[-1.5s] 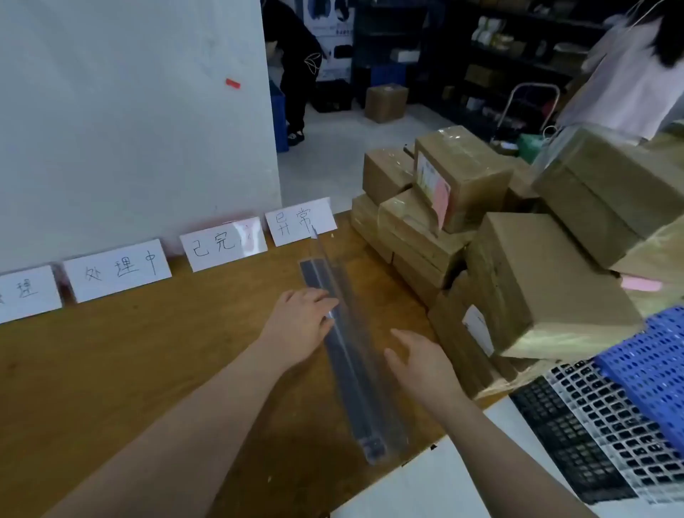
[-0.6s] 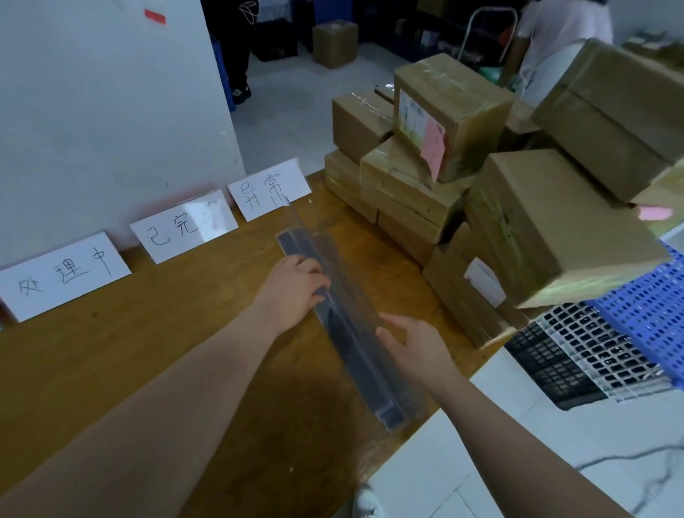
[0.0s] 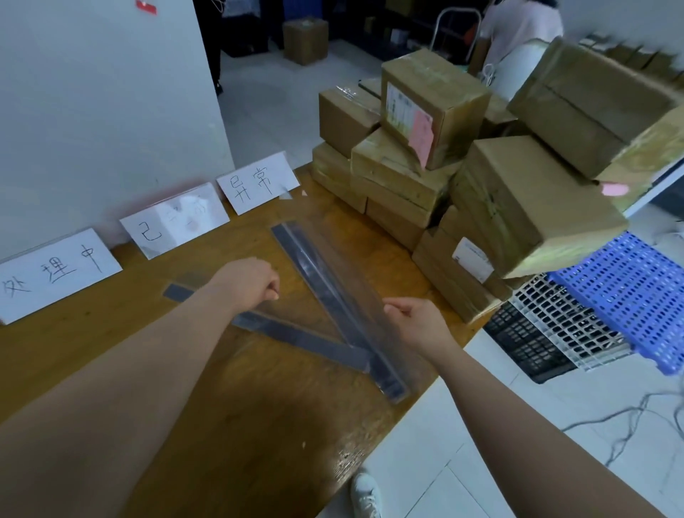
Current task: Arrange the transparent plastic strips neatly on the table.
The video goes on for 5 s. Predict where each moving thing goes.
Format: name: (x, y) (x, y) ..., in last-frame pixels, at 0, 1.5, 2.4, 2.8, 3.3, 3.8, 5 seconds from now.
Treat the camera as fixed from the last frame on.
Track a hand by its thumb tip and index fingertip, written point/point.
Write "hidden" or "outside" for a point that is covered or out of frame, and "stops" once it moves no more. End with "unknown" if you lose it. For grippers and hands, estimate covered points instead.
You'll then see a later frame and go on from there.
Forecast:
transparent plastic strip with dark band: (265, 324) (217, 438) (167, 485) outside outside outside outside
transparent plastic strip with dark band: (344, 308) (339, 330) (248, 401) (146, 451) outside outside outside
left hand: (278, 291)/(276, 290) (187, 389)/(182, 403) (121, 516)/outside outside outside outside outside
right hand: (388, 305)/(382, 298) (372, 321)/(361, 330) (298, 394)/(292, 373) (200, 432)/(200, 408) (53, 517)/(64, 483) outside/(13, 511) outside

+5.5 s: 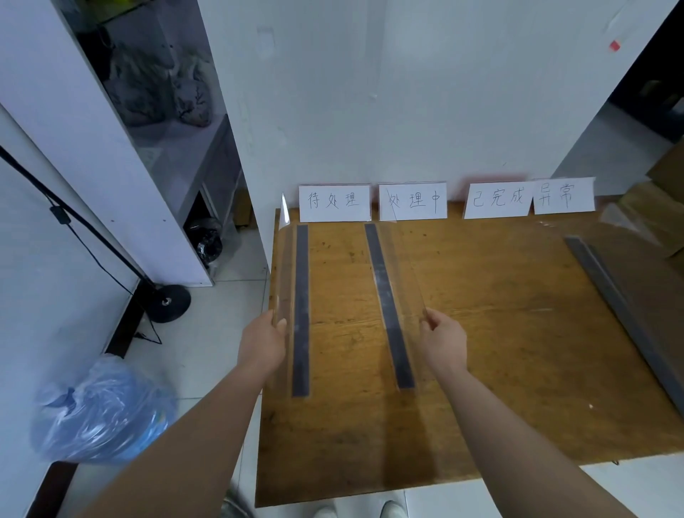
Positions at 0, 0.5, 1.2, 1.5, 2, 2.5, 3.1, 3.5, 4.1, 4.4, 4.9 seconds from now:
left hand: (280, 316)/(287, 325) (284, 312)/(273, 308) (289, 311)/(294, 315) (293, 305)/(292, 303) (295, 306)/(288, 308) (296, 304)/(301, 326) (303, 305)/(293, 307) (308, 304)/(287, 300) (361, 266)/(330, 236) (456, 270)/(433, 242) (647, 298)/(616, 269)
right hand: (428, 319)/(429, 306) (422, 318)/(428, 305) (419, 318)/(429, 299) (421, 317)/(433, 298) (420, 314)/(435, 295) (420, 312)/(433, 293) (419, 313)/(433, 292) (419, 310)/(433, 288) (456, 288)/(475, 266) (556, 308)/(576, 286) outside

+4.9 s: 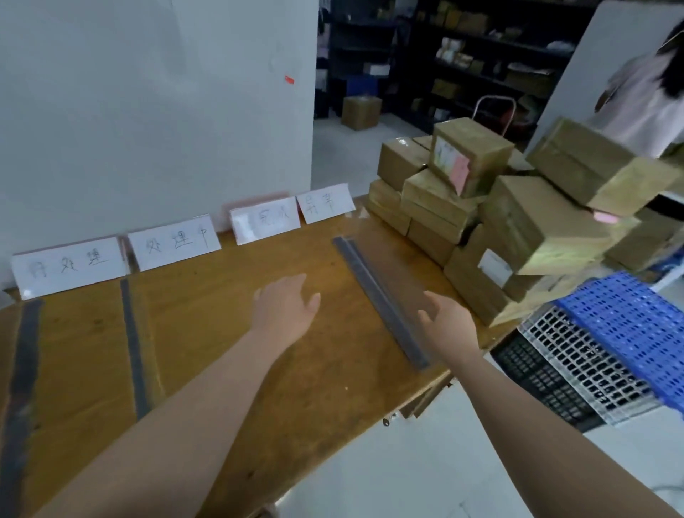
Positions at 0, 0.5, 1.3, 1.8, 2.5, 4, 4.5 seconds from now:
transparent plastic strip with dark band: hidden hidden hidden hidden (383, 296) (265, 322) (253, 322)
left hand: (318, 290)/(302, 269) (399, 278)/(397, 262) (388, 285)/(398, 273) (383, 286)/(394, 275) (380, 283)/(392, 266) (184, 338)/(157, 318) (162, 354)/(131, 332)
right hand: (421, 307)/(425, 286) (439, 315)/(435, 310) (430, 315)/(425, 312) (416, 308)/(415, 300) (413, 299)/(406, 302) (302, 315)/(299, 312) (280, 325)/(281, 318)

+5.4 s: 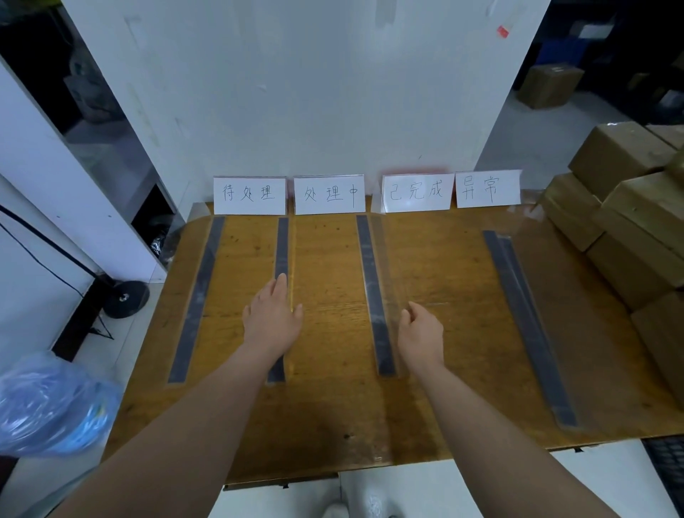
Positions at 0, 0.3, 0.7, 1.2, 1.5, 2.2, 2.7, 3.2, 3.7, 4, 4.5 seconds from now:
transparent plastic strip with dark band: hidden hidden hidden hidden hidden (528, 320) (532, 314) (537, 314) (521, 306) (498, 297) (488, 290)
left hand: (300, 301)/(278, 270) (301, 301)/(278, 269) (302, 297)/(279, 264) (387, 267)/(369, 230) (477, 280)/(465, 247) (581, 313)/(593, 305) (569, 303)/(570, 303) (564, 308)/(571, 296) (493, 278)/(478, 254) (439, 277)/(418, 252) (427, 275)/(402, 250)
right hand: (409, 309)/(404, 308) (409, 309)/(410, 303) (406, 307)/(422, 291) (499, 299)/(513, 285) (597, 332)/(607, 316) (618, 350)/(605, 338) (649, 344)/(635, 331) (588, 341)/(588, 356) (592, 323)/(598, 345) (564, 313)/(558, 329) (547, 305)/(536, 311)

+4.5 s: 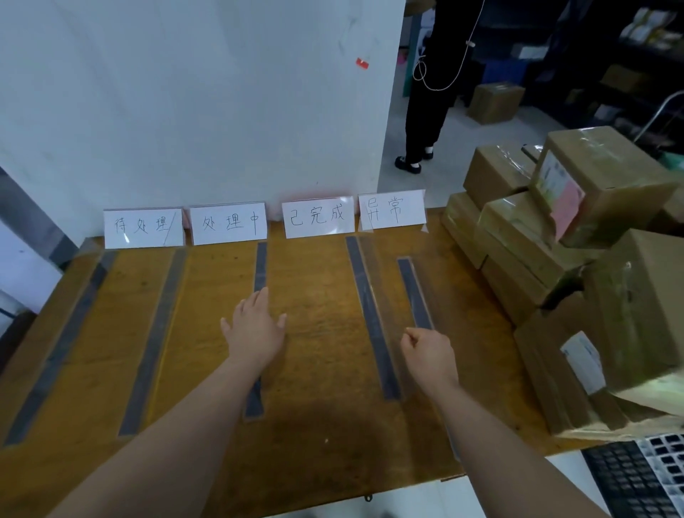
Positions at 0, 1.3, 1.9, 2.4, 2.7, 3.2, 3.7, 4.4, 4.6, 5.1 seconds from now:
transparent plastic strip with dark band: (433, 352) (433, 352) (445, 350) (467, 345) (467, 345) (464, 321) (460, 314) (461, 303) stops
left hand: (284, 310)/(263, 283) (309, 290)/(286, 264) (395, 300)/(380, 273) (415, 306)/(398, 280) (425, 310)/(405, 283) (422, 318)/(403, 290) (417, 316)/(398, 288) (409, 317)/(394, 287) stops
right hand: (406, 333)/(399, 339) (430, 320)/(435, 305) (484, 360)/(479, 370) (502, 360)/(500, 358) (523, 389)/(518, 392) (517, 356)/(515, 344) (527, 359)/(516, 361) (528, 343)/(517, 344) (529, 341)/(525, 334) (540, 344)/(526, 346)

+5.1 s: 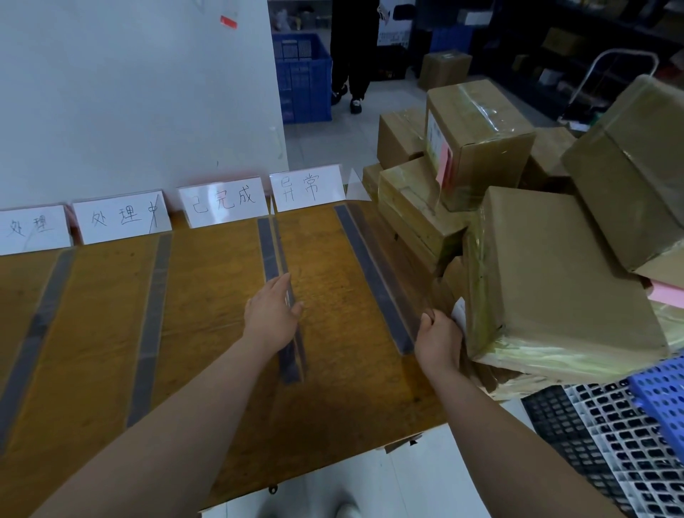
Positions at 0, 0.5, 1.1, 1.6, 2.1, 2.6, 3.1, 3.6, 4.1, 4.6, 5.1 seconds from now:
left hand: (301, 299)/(287, 270) (302, 300)/(289, 272) (302, 300)/(288, 273) (302, 301)/(288, 273) (295, 301)/(278, 272) (247, 286)/(231, 254) (41, 314)/(31, 292) outside outside outside outside
right hand: (431, 313)/(422, 317) (430, 312)/(429, 308) (433, 312)/(433, 292) (435, 310)/(437, 290) (411, 313)/(423, 286) (355, 286)/(369, 260) (147, 288)/(158, 256) outside outside outside outside

